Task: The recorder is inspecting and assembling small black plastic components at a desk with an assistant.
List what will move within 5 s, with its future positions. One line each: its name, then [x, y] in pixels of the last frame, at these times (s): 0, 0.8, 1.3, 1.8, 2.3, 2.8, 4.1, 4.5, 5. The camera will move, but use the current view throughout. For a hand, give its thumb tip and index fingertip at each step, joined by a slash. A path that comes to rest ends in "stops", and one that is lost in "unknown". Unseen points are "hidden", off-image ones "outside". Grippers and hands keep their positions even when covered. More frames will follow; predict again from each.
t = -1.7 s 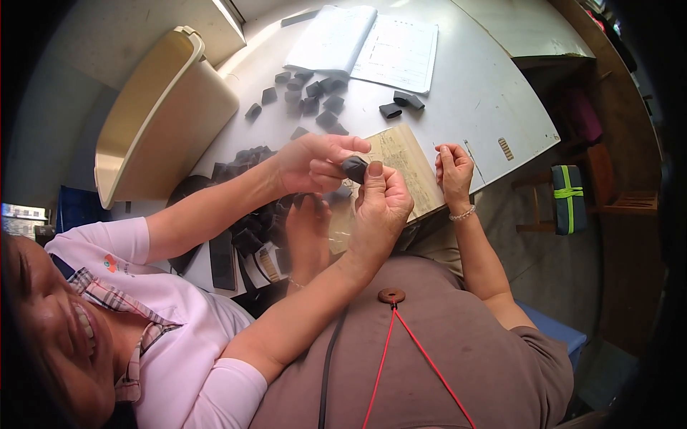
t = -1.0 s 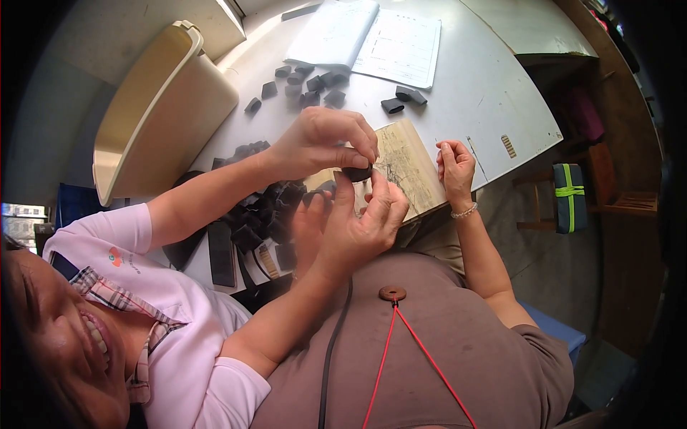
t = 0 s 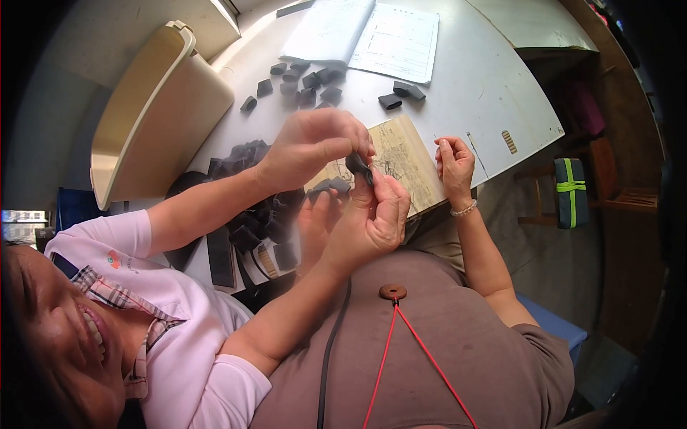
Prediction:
small black sleeve piece: hidden hidden hidden hidden hidden hidden hidden [315, 144] [341, 133]
left hand: [353, 170]/[366, 170] [349, 168]/[363, 173] [357, 170]/[360, 174] [350, 169]/[365, 177] [353, 170]/[367, 175] [359, 166]/[374, 165] [284, 157]/[287, 152] [262, 155]/[288, 141] [338, 137]/[336, 118]
right hand: [443, 141]/[437, 144] [443, 142]/[437, 145] [444, 141]/[438, 144] [447, 139]/[439, 142] [441, 141]/[434, 145] [439, 143]/[432, 148] [431, 135]/[422, 140] [380, 113]/[368, 127] [362, 113]/[355, 133]

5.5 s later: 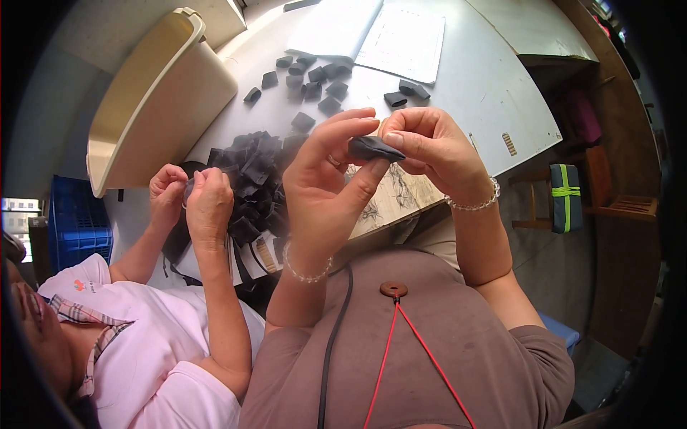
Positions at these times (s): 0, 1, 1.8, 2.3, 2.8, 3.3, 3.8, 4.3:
small black sleeve piece: [375, 148] [369, 164] [368, 161] [367, 159] [365, 156] [367, 152] [382, 154] [376, 150]
left hand: [386, 166]/[369, 122] [385, 164]/[380, 147] [382, 161]/[381, 143] [379, 159]/[376, 141] [379, 157]/[375, 143] [376, 158]/[375, 143] [384, 161]/[381, 137] [384, 158]/[380, 136]
right hand: [390, 137]/[389, 148] [381, 144]/[388, 161] [379, 142]/[382, 158] [378, 141]/[382, 155] [380, 141]/[383, 157] [392, 147]/[391, 138] [401, 156]/[400, 149] [391, 157]/[393, 150]

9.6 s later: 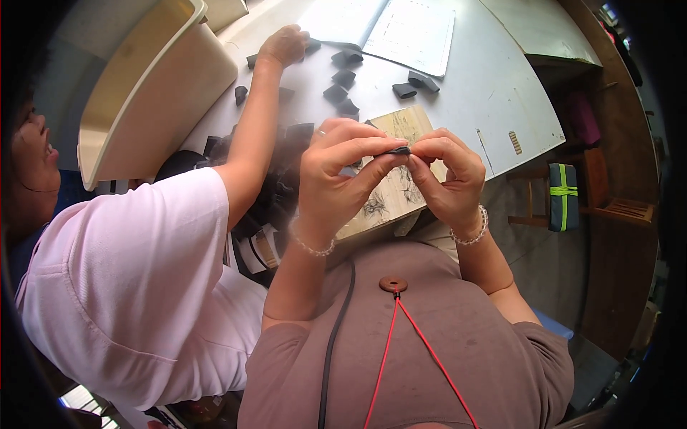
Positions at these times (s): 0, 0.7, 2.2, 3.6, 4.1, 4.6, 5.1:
small black sleeve piece: [395, 151] [390, 143] [411, 78] [421, 77] stops
small black sleeve piece: hidden hidden [348, 177] [370, 170] [396, 139] [380, 152] [377, 161]
left hand: [395, 159]/[395, 140] [381, 146]/[377, 129] [336, 178]/[337, 167] [378, 163]/[351, 167] [399, 168]/[373, 123] [386, 168]/[377, 131] [391, 167]/[392, 143]
right hand: [409, 157]/[412, 155] [401, 146]/[412, 129] [404, 60]/[413, 54] [427, 180]/[423, 167] [414, 146]/[412, 131] [397, 157]/[395, 143] [397, 163]/[397, 152]

